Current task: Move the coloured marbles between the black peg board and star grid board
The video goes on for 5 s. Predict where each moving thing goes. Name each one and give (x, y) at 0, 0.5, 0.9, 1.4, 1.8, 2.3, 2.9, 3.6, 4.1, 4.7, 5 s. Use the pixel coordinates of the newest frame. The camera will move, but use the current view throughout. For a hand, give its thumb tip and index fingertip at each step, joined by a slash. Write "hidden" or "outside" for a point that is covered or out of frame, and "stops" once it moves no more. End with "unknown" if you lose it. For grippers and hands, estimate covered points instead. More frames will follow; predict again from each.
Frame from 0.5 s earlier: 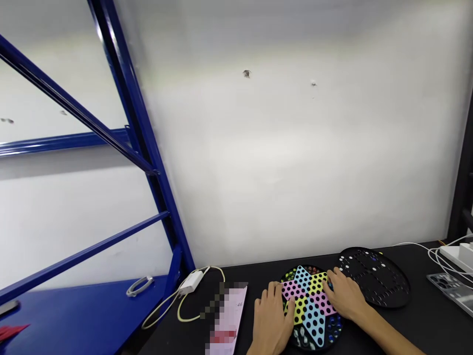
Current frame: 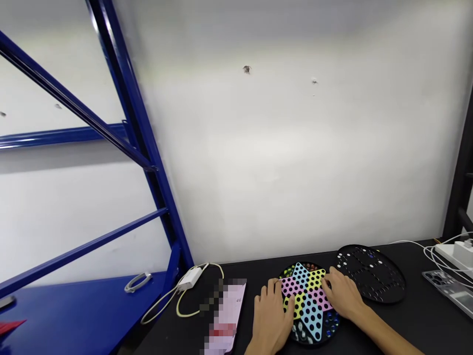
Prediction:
star-shaped Chinese checkers board: (307, 301) (308, 301) (309, 302) (309, 302) (309, 302) (311, 304) (322, 317) stops
left hand: (287, 295)/(283, 285) (288, 296)/(283, 284) (288, 296)/(284, 283) (289, 296)/(284, 283) (289, 296)/(284, 283) (293, 302)/(287, 282) (304, 315)/(300, 288) (309, 312)/(301, 287) stops
right hand: (327, 277)/(329, 293) (325, 278)/(327, 293) (325, 275)/(330, 294) (330, 284)/(331, 285) (347, 261)/(351, 267) (335, 267)/(330, 260) (322, 279)/(326, 283) (323, 273)/(335, 292) (325, 270)/(336, 290) (329, 271)/(338, 292) (331, 267)/(342, 287)

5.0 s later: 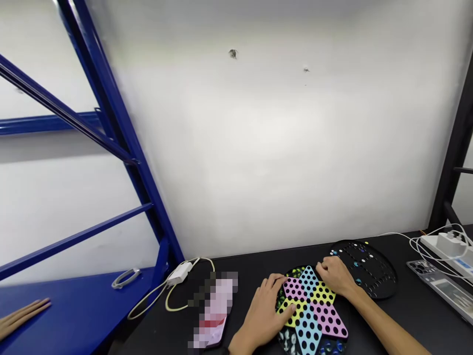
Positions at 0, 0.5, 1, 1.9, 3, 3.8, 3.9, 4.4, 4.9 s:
left hand: (295, 304)/(291, 280) (293, 305)/(290, 280) (293, 306)/(290, 281) (289, 300)/(285, 294) (295, 277)/(293, 274) (290, 274)/(286, 289) (290, 272)/(285, 288) (287, 256)/(282, 280) (337, 263)/(335, 265)
right hand: (320, 260)/(330, 279) (340, 254)/(342, 263) (344, 288)/(337, 282) (313, 289)/(314, 263) (311, 282)/(312, 270) (311, 281)/(312, 272) (310, 281)/(312, 272) (313, 262)/(316, 264) (326, 248)/(325, 262)

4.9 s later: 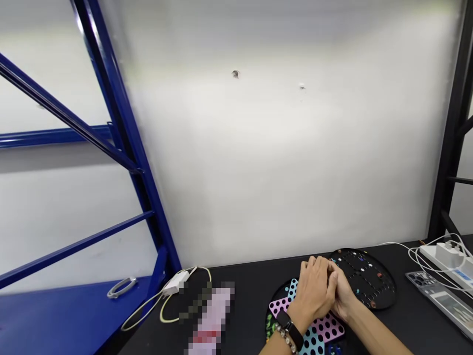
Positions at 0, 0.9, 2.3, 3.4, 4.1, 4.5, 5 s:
handful of green marbles: (271, 327) (271, 327) hidden hidden hidden (288, 278) (321, 293)
left hand: (334, 274)/(332, 275) (277, 319)/(273, 298) (276, 297)/(275, 308) (278, 294)/(276, 310) (278, 284)/(277, 302) (291, 266)/(290, 285) (283, 289)/(289, 287)
right hand: (324, 258)/(322, 273) (309, 294)/(311, 281) (307, 295)/(311, 287) (308, 295)/(312, 288) (308, 295)/(312, 289) (310, 269)/(307, 285) (312, 267)/(311, 287)

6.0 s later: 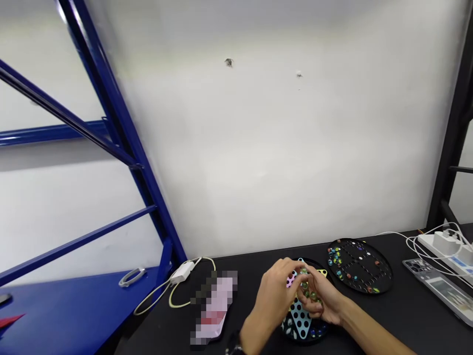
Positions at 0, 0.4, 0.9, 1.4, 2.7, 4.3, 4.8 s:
star-shaped Chinese checkers board: (302, 304) (302, 304) (302, 304) (302, 304) (297, 294) stops
handful of green marbles: (308, 286) (322, 274) (321, 277) (319, 279) hidden hidden hidden
left hand: (301, 275)/(306, 271) (273, 278)/(278, 279) (269, 285)/(272, 290) (314, 274)/(315, 268) (271, 281)/(270, 281) (321, 281)/(320, 267) (287, 334)/(285, 303)
right hand: (302, 263)/(300, 290) (313, 255)/(317, 270) (312, 257)/(314, 273) (311, 254)/(313, 275) (291, 309)/(303, 277) (316, 251)/(313, 272) (340, 252)/(339, 251)

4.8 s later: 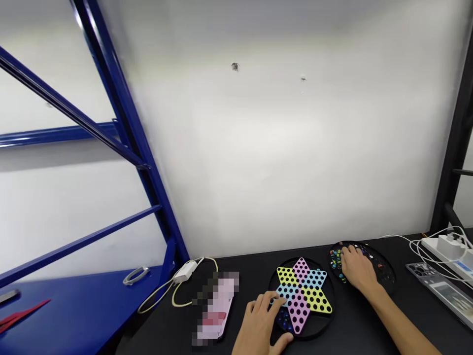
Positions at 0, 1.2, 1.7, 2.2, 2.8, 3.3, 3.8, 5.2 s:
left hand: (289, 334)/(287, 304) (270, 291)/(274, 296) (273, 279)/(271, 298) (267, 277)/(267, 295) (327, 261)/(329, 265) (298, 271)/(301, 262) (287, 278)/(287, 266) (292, 298)/(295, 281)
right hand: (343, 254)/(341, 253) (309, 285)/(317, 288) (311, 284)/(318, 289) (312, 281)/(315, 282) (325, 252)/(314, 273) (342, 243)/(350, 258) (347, 252)/(351, 259) (295, 320)/(290, 280)

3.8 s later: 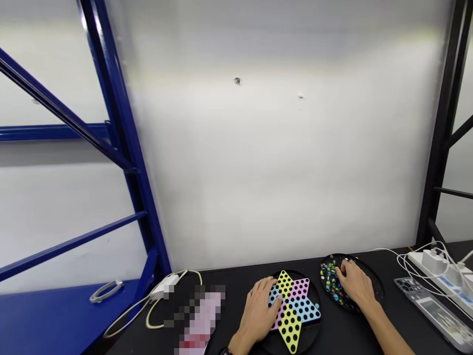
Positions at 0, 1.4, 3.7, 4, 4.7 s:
left hand: (278, 295)/(278, 281) (282, 318)/(285, 298) (283, 312)/(288, 299) stops
right hand: (339, 266)/(343, 274) (284, 342)/(281, 297) (353, 256)/(349, 258) unknown

